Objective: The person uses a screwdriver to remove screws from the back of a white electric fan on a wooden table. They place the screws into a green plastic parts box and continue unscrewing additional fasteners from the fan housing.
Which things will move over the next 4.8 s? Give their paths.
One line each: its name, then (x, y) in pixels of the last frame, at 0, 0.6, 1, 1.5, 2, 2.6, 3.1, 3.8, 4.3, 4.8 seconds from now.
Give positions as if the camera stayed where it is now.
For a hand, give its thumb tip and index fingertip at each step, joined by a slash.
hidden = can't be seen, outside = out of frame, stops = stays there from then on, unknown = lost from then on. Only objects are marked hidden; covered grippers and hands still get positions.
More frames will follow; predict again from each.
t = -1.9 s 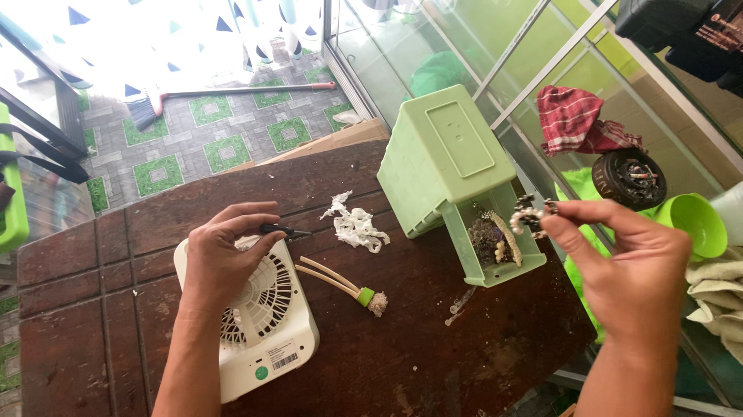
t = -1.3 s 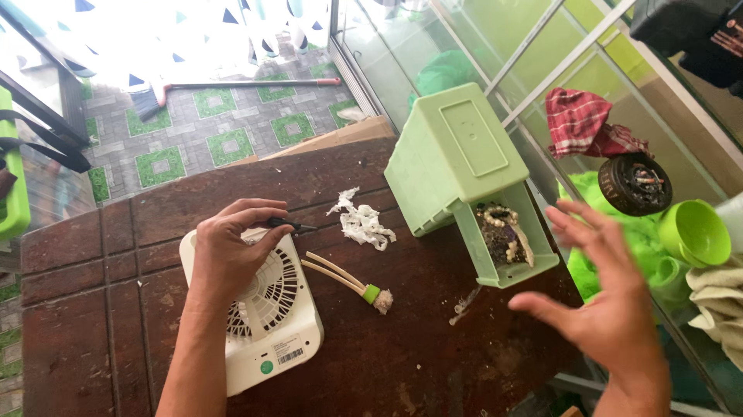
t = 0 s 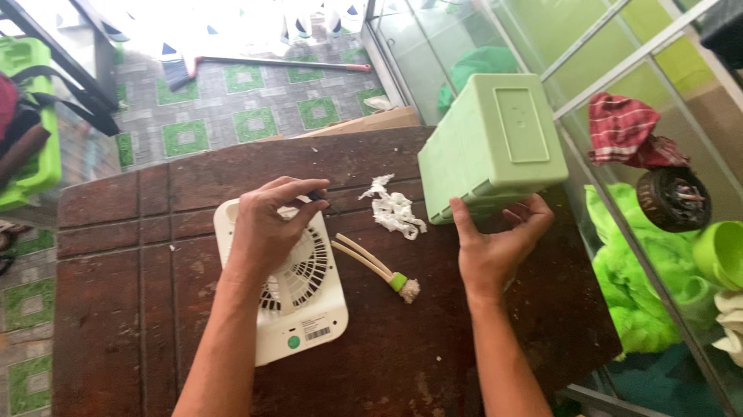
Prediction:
small black-handled screwdriver: (316, 195) (319, 190) (320, 191) (317, 193) (317, 192) (323, 191) (313, 191) (312, 187) (292, 185) (292, 180)
small metal tweezers: hidden hidden hidden hidden hidden hidden hidden (441, 261) (342, 208) (341, 205)
green drawer of small tools and yellow packet: hidden (509, 218) (506, 229) (501, 240) stops
left hand: (322, 205)/(326, 185) (323, 198)/(326, 179) (323, 198)/(327, 177) (322, 199)/(325, 180) (323, 201)/(326, 182) (325, 199)/(328, 181) (322, 199)/(321, 176) (314, 200)/(323, 181) (298, 193)/(305, 165) (300, 186)/(308, 160)
right hand: (456, 203)/(523, 190) (475, 236)/(535, 218) (472, 251)/(528, 232) (561, 247)/(557, 230) (511, 232)/(519, 225) (499, 221)/(514, 213) (522, 229)/(537, 226) (449, 275)/(450, 253) (341, 207)/(346, 203) (330, 208)/(339, 204)

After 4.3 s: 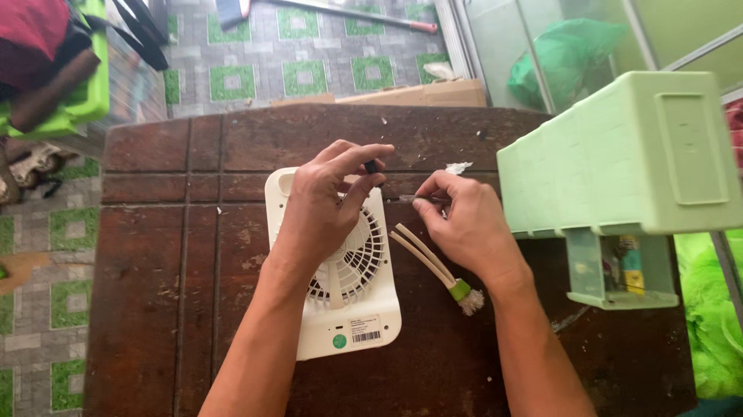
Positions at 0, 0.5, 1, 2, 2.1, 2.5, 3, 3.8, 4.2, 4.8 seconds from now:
right hand: (418, 198)/(422, 194) (404, 198)/(414, 193) (402, 201)/(407, 190) (407, 202)/(415, 192) (409, 203)/(417, 194) (402, 200)/(407, 191) (400, 198)/(400, 187) (406, 201)/(409, 191) (406, 198)/(409, 190) (407, 191)/(407, 187)

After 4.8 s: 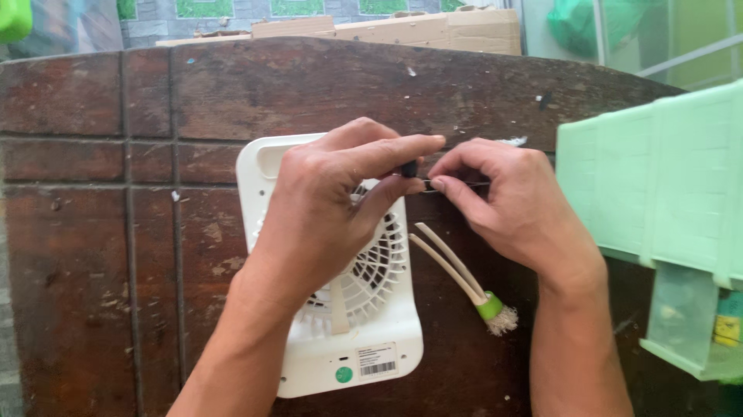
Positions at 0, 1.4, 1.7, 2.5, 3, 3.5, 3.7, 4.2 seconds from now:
small black-handled screwdriver: (409, 169) (426, 171) (413, 164) (422, 175) (442, 186) (467, 180) stops
small metal tweezers: (439, 184) (444, 188) (447, 195) (455, 217) (408, 196) (319, 200) (348, 197) (376, 178)
left hand: (413, 181)/(437, 141) (434, 188)/(455, 149) (422, 185)/(433, 153) (397, 208)/(421, 164) (380, 208)/(383, 144) (341, 203)/(348, 182) (365, 202)/(359, 190) (378, 174)/(370, 168)
right hand: (436, 180)/(436, 172) (447, 196)/(456, 184) (470, 184)/(474, 180) (453, 214)/(474, 139) (439, 210)/(446, 176) (450, 183)/(454, 170) (460, 179)/(464, 169) (455, 187)/(454, 176)

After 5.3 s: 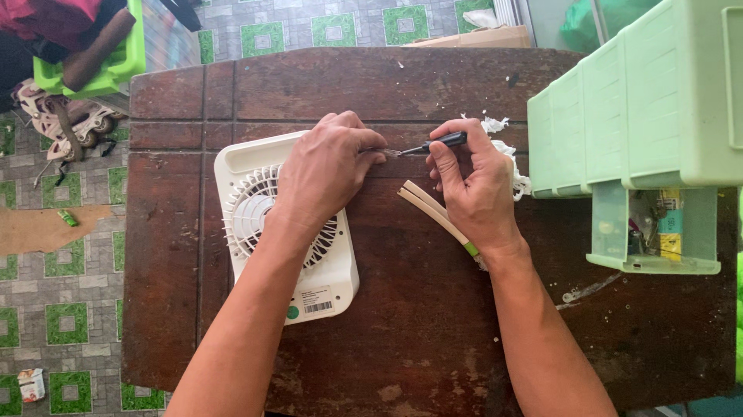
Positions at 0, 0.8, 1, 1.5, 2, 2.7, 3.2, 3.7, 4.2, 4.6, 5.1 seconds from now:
small black-handled screwdriver: (441, 142) (443, 147) (444, 145) (439, 132) (454, 116) (452, 119) (454, 118) (453, 118) (454, 118) (453, 119) (447, 119)
small metal tweezers: (381, 152) (380, 157) (380, 155) (387, 151) (394, 147) (395, 149) (391, 146) (394, 152) (395, 152) stops
right hand: (430, 144)/(433, 137) (434, 152)/(435, 142) (436, 150)/(436, 141) (434, 134)/(433, 129) (449, 116)/(446, 113) (444, 121)/(443, 118) (446, 119)/(445, 116) (445, 118)/(446, 115) (445, 119)/(448, 119) (446, 119)/(447, 117) (441, 117)/(442, 115)

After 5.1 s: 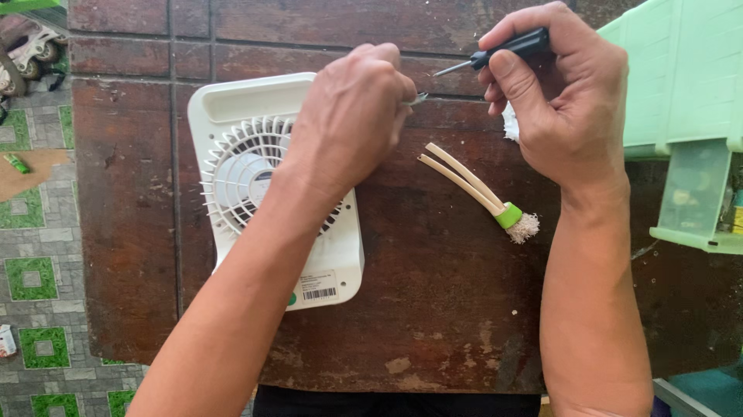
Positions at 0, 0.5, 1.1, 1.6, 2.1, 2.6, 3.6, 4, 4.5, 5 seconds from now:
small black-handled screwdriver: (497, 53) (477, 65) (482, 67) (490, 65) (495, 56) (488, 56) (471, 59) (459, 57) (459, 63) (461, 72)
left hand: (401, 94)/(404, 95) (399, 96)/(406, 93) (399, 97)/(410, 82) (411, 115)/(420, 97) (409, 115)/(412, 98) (412, 123)/(414, 97) (417, 121)/(414, 94) (411, 118)/(414, 101) (418, 120)/(416, 93) (411, 123)/(416, 93)
right hand: (491, 50)/(489, 48) (473, 59)/(469, 58) (474, 52)/(470, 57) (485, 53)/(482, 54) (492, 46)/(488, 48) (481, 49)/(477, 56) (462, 56)/(461, 52) (453, 56)/(453, 51) (457, 62)/(455, 57) (446, 74)/(487, 71)

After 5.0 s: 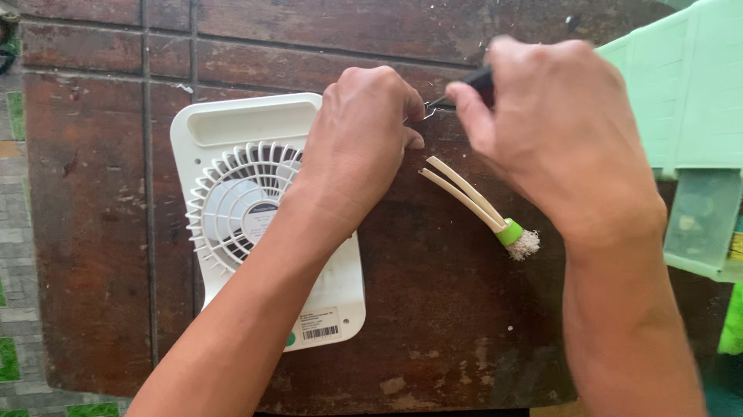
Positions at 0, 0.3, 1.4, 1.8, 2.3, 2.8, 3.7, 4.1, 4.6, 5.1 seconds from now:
small black-handled screwdriver: (471, 88) (444, 100) (440, 105) (436, 111) (432, 109) (440, 106) (442, 107) (439, 99) (436, 100) (430, 101)
left hand: (413, 134)/(419, 104) (413, 133)/(416, 114) (420, 147)/(413, 116) (411, 109)/(409, 108) (404, 106)/(398, 105) (407, 102)/(408, 99) (416, 110)/(408, 107) (412, 106)/(414, 103) (411, 105)/(414, 106) (409, 102)/(403, 107)
right hand: (457, 89)/(498, 88) (440, 75)/(495, 90) (460, 93)/(478, 75) (443, 99)/(482, 88) (440, 101)/(469, 83) (454, 113)/(486, 95) (456, 118)/(489, 101) (463, 100)/(489, 81) (460, 100)/(505, 86) (471, 96)/(452, 74)

